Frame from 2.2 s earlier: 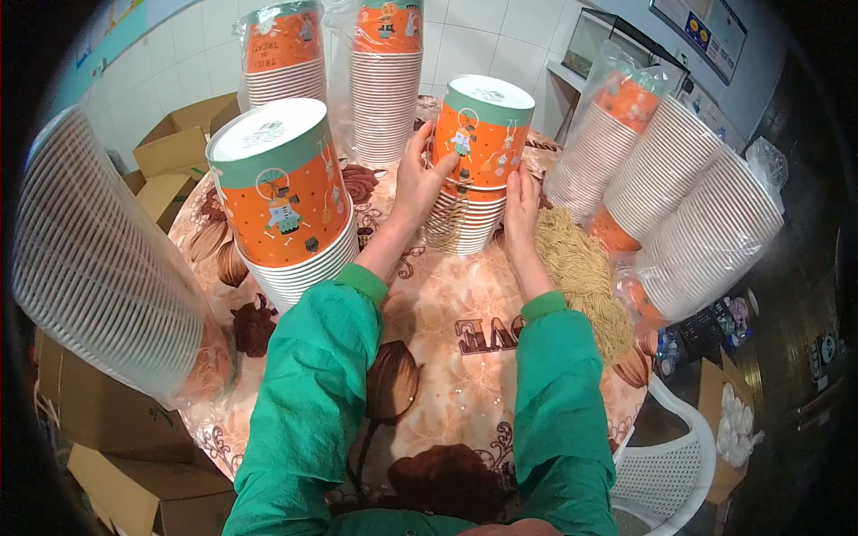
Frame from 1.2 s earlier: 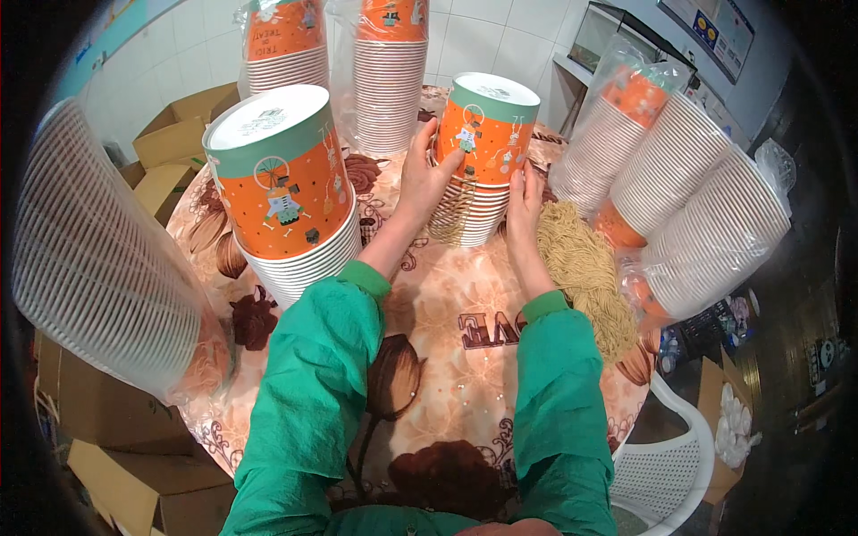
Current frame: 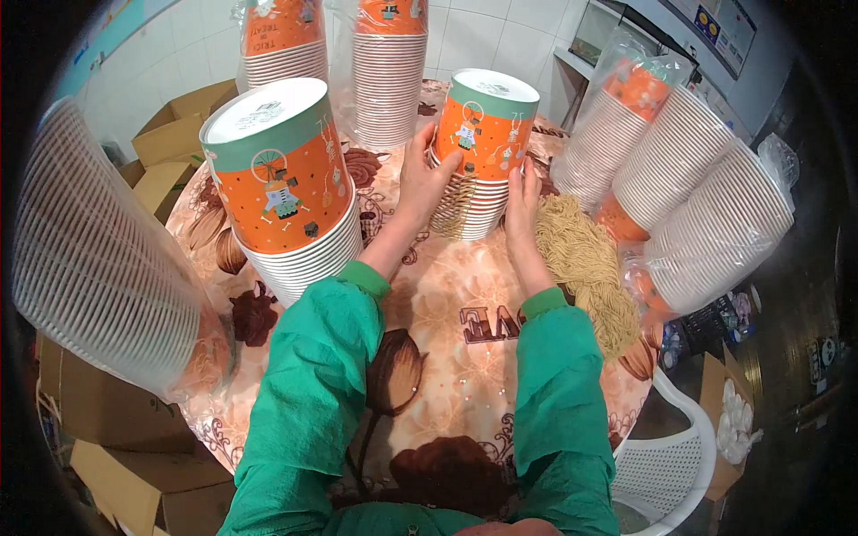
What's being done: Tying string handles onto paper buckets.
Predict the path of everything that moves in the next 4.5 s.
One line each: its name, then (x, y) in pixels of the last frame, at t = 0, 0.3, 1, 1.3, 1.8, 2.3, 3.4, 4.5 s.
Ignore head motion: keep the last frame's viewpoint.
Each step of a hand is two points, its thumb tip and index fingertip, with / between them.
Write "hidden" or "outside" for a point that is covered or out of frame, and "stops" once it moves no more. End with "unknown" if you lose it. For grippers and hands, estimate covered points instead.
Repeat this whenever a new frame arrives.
orange Halloween paper bucket: (279, 167) (279, 167) (279, 167) (279, 167) (279, 167) (277, 170) (287, 168) (257, 148)
left hand: (461, 154)/(434, 124) (451, 156)/(429, 130) (447, 248)/(445, 221) (358, 197)/(366, 167) (268, 149)/(257, 119) (274, 137)/(260, 136) (234, 149)/(247, 137) (269, 27)/(247, 66)
right hand: (517, 169)/(529, 156) (517, 173)/(528, 161) (369, 472)/(381, 456) outside/(294, 528) (345, 497)/(336, 465) (343, 297)/(328, 250) (348, 273)/(333, 248) (350, 272)/(334, 249)

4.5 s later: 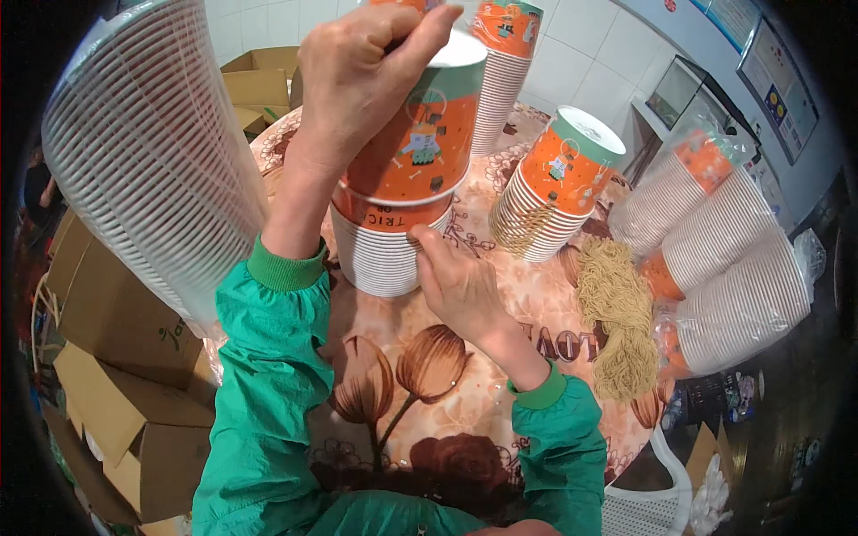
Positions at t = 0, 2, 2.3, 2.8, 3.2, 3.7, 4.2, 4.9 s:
orange Halloween paper bucket: (413, 123) (544, 272) (534, 285) (530, 292) (546, 292) (526, 311) (526, 305) (558, 304)
left hand: (449, 19)/(413, 45) (519, 230)/(501, 231) (516, 241)/(502, 232) (512, 244)/(504, 236) (520, 356)/(575, 306) (513, 267)/(536, 261) (500, 255)/(500, 246) (522, 312)/(530, 294)
right hand: (429, 259)/(422, 234) (534, 339)/(532, 334) (534, 344)/(534, 336) (544, 340)/(547, 325) (558, 342)/(561, 326) (561, 357)/(575, 343) (507, 348)/(552, 309) (541, 344)/(566, 316)

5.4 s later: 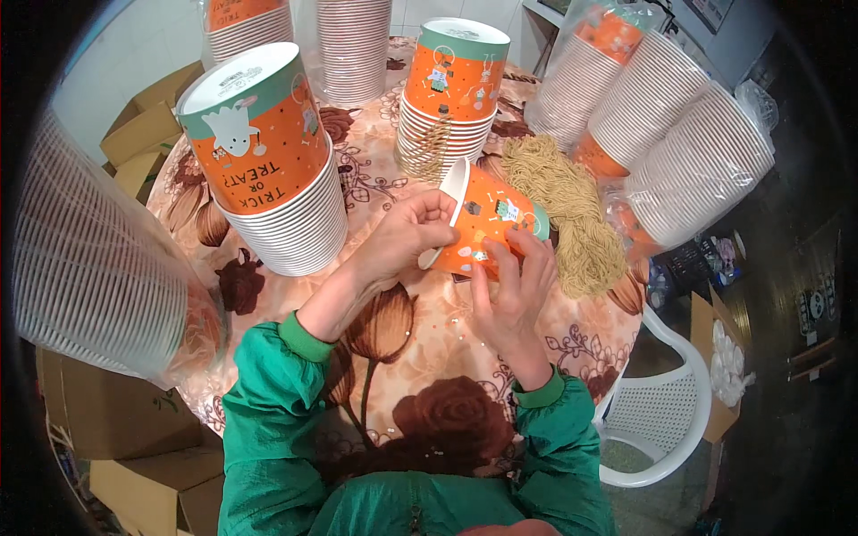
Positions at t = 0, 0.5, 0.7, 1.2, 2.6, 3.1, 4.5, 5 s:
orange Halloween paper bucket: (483, 218) (482, 206) (483, 208) (480, 210) (470, 205) (463, 197) (470, 195) (479, 209)
left hand: (459, 235)/(463, 218) (479, 251)/(482, 228) (480, 264)/(485, 244) (480, 274)/(486, 257) (433, 233)/(452, 198) (436, 202)/(447, 179) (436, 201)/(446, 174) (440, 233)/(457, 210)
right hand: (482, 268)/(493, 240) (488, 264)/(506, 237) (493, 260)/(516, 244) (508, 258)/(523, 249) (502, 255)/(510, 250) (500, 261)/(504, 256) (506, 254)/(514, 249) (522, 245)/(528, 236)

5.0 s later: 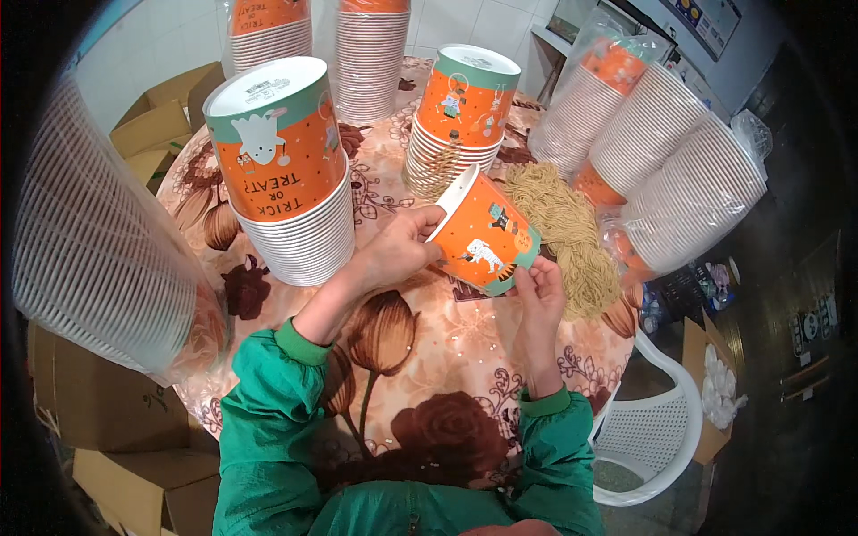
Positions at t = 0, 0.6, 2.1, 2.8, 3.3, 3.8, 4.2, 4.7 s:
orange Halloween paper bucket: (483, 232) (475, 222) (476, 220) (474, 227) (472, 227) (467, 230) (459, 229) (458, 225)
left hand: (445, 254)/(462, 232) (450, 230)/(461, 211) (447, 213)/(450, 198) (428, 210)/(436, 202) (421, 208)/(438, 200) (412, 220)/(432, 210) (407, 224)/(430, 215) (405, 221)/(425, 212)
right hand: (522, 268)/(528, 260) (506, 276)/(517, 270) (509, 276)/(520, 271) (520, 271)/(538, 259) (503, 271)/(530, 246) (484, 277)/(505, 247) (485, 278)/(506, 246) (496, 278)/(493, 266)

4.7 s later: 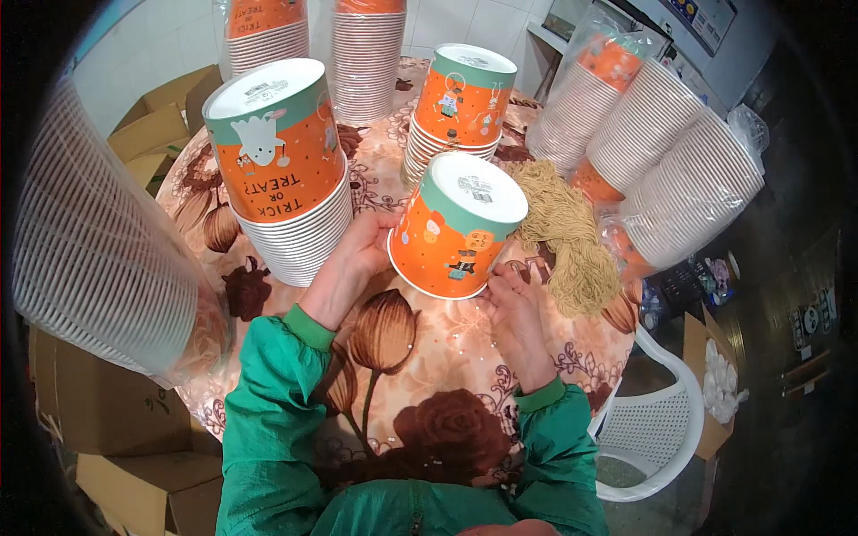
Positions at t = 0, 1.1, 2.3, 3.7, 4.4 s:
left hand: (405, 220)/(424, 211) (414, 202)/(430, 205) (424, 192)/(414, 174) (445, 216)/(421, 183) (442, 212)/(425, 187)
right hand: (496, 276)/(493, 263) (488, 285)/(483, 274) (465, 298)/(461, 303) (478, 286)/(488, 259) (476, 286)/(488, 259)

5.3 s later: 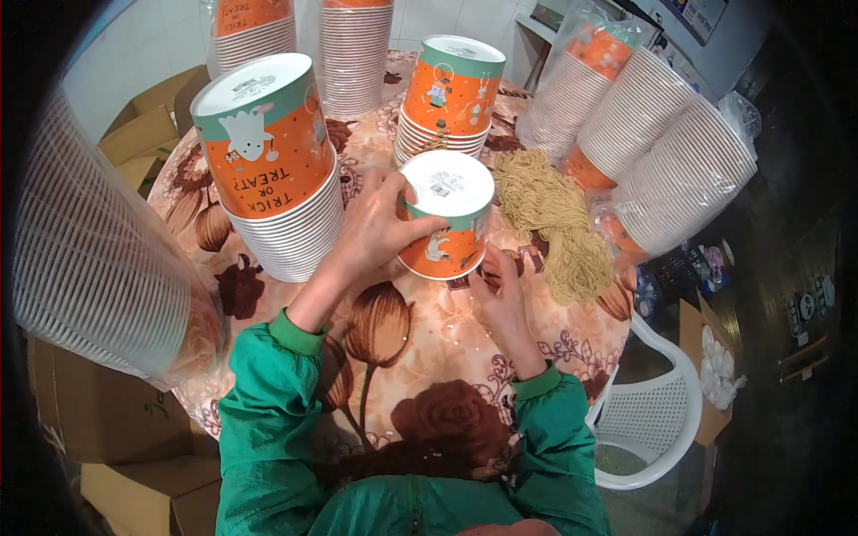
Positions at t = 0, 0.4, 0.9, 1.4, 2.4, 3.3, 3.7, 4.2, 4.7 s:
orange Halloween paper bucket: (446, 214) (448, 232) (452, 220) (440, 226) (466, 230) (445, 217) (431, 228) (430, 233) (436, 222)
left hand: (443, 230)/(412, 201) (418, 195)/(399, 208) (454, 247)/(453, 222) (423, 208)/(418, 198) (403, 203)/(400, 215) (417, 192)/(419, 169) (388, 190)/(394, 174) (397, 197)/(401, 188) (470, 274)/(477, 248)
right hand: (474, 273)/(485, 245) (486, 271)/(498, 238) (483, 271)/(495, 245) (487, 267)/(494, 239) (500, 263)/(496, 242) (479, 274)/(471, 258) (482, 274)/(481, 256) (458, 293)/(502, 239) (464, 284)/(492, 249)

